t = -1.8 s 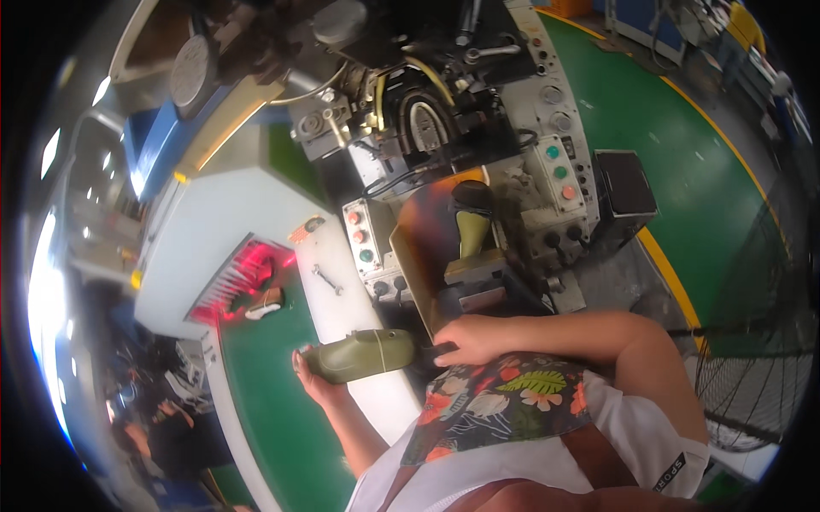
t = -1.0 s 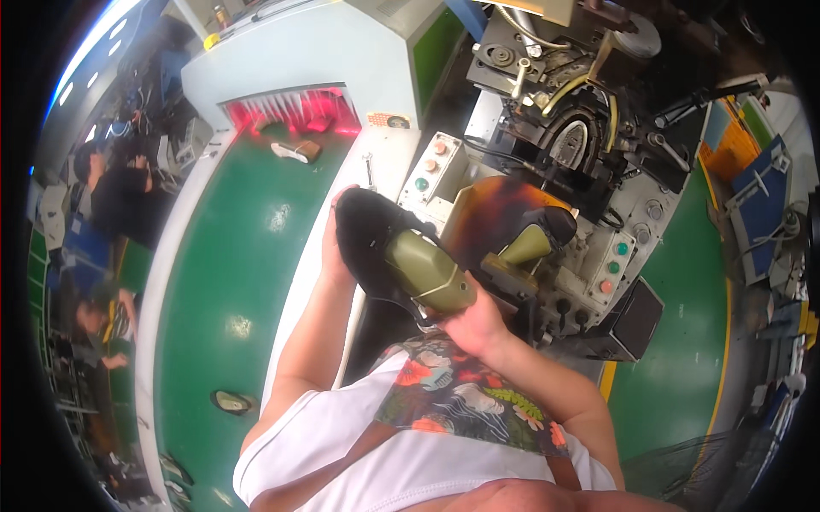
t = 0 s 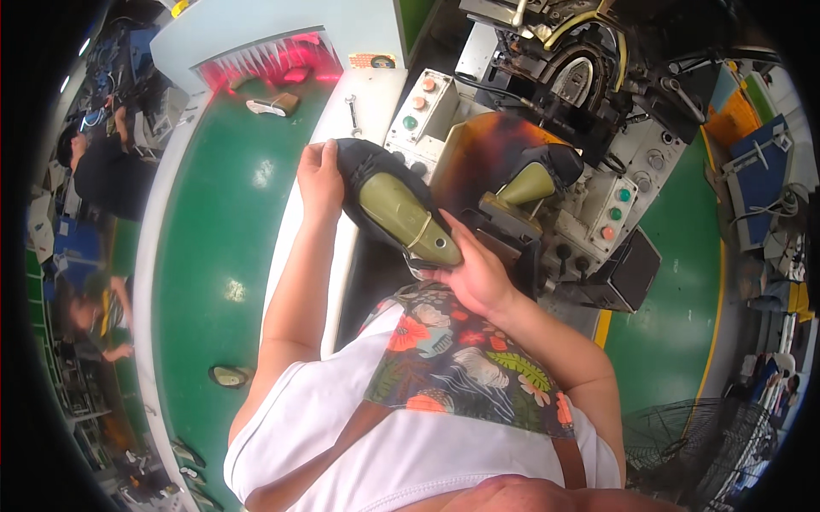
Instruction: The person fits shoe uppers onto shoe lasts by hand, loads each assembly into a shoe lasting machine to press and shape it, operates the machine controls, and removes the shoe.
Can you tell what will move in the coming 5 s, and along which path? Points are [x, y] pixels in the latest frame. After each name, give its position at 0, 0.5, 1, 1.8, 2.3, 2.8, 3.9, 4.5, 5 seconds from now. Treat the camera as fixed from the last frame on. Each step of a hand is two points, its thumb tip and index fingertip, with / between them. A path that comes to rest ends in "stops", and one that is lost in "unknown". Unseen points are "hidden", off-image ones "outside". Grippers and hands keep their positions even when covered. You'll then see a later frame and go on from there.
green shoe last with rubber band: [407, 219] [458, 258] [536, 288] [560, 319] [556, 319] [487, 263] [522, 192] [525, 175] [548, 143]
black shoe upper: [365, 164] [466, 181] [579, 210] [594, 263] [615, 274] [536, 182] [550, 119] [562, 115] [581, 76]
left hand: [329, 139]/[336, 146] [441, 125]/[443, 139] [571, 157]/[571, 138] [597, 228]/[613, 207] [602, 266]/[623, 230] [550, 150]/[542, 148] [538, 124]/[526, 125] [545, 116]/[538, 120] [557, 86]/[554, 91]
right hand: [454, 232]/[435, 216] [473, 212]/[498, 177] [585, 242]/[579, 221] [602, 242]/[568, 234] [598, 241]/[570, 222] [523, 207]/[539, 177] [567, 135]/[553, 138] [571, 126]/[562, 124] [594, 94]/[575, 99]

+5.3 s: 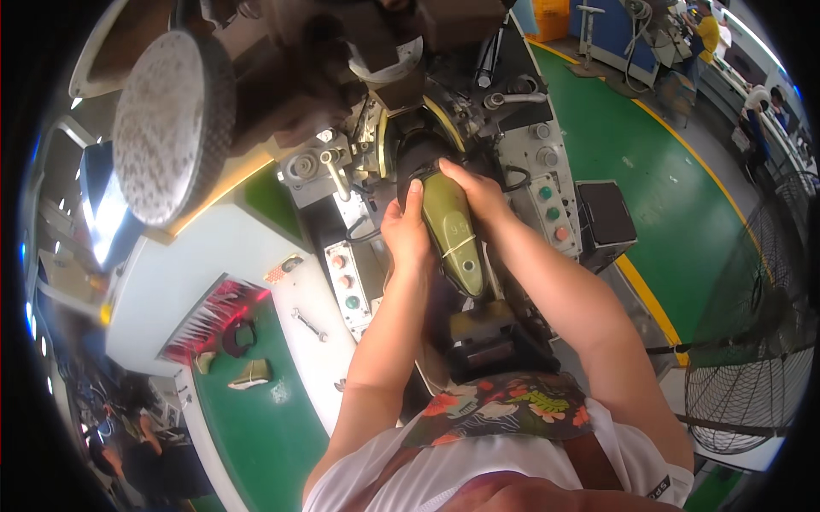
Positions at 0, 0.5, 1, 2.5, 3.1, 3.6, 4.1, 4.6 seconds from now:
left hand: [414, 183]/[419, 190] [412, 180]/[421, 188] [410, 189]/[421, 201] [403, 209]/[416, 211] [400, 213]/[422, 204] [417, 261]/[427, 269] [377, 333]/[377, 337] [391, 362]/[354, 352]
right hand: [445, 162]/[440, 180] [446, 161]/[441, 178] [455, 175]/[448, 197] [470, 189]/[462, 199] [465, 192]/[454, 200] [494, 196]/[500, 185] [521, 211]/[539, 192] [477, 287]/[486, 253]

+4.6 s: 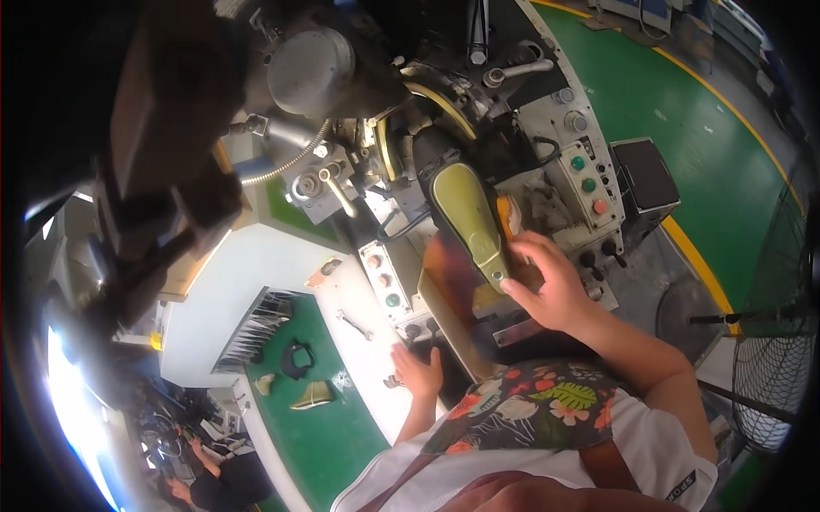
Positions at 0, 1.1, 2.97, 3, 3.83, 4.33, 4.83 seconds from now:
green last with black upper: hidden hidden [422, 411] [424, 410] [399, 454] [395, 482] outside
left hand: [438, 353]/[400, 346] [518, 326]/[524, 315] [484, 419]/[453, 381] [486, 419]/[454, 383] [426, 392]/[428, 369] [431, 438]/[433, 417] outside
right hand: [509, 283]/[515, 245] [510, 274]/[516, 256] [450, 311]/[449, 307] [449, 312]/[450, 309] [423, 375]/[416, 372] [428, 414]/[415, 402] [447, 408]/[442, 402]

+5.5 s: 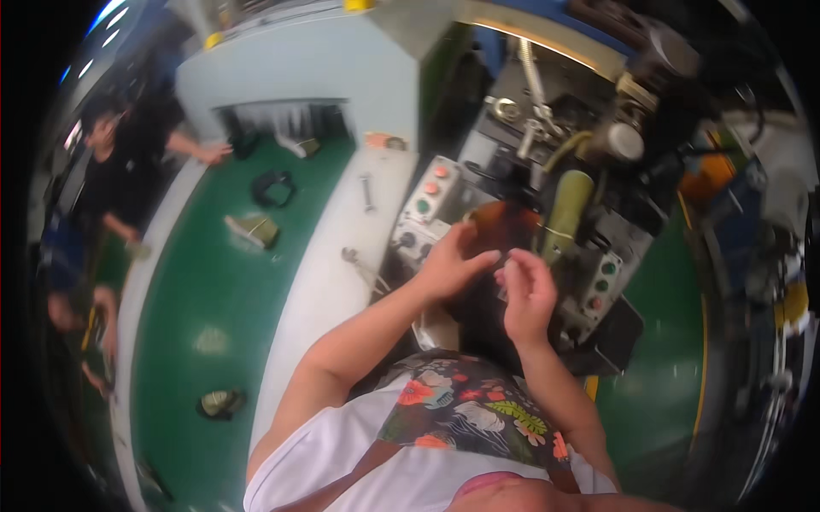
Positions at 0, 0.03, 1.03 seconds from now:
green shoe last with rubber band: [566, 211] [566, 211] [471, 299]
left hand: [490, 257]/[470, 228] [508, 259]/[483, 216] [449, 270]/[477, 275]
right hand: [508, 269]/[509, 257] [523, 268]/[525, 256] [521, 237]/[488, 231]

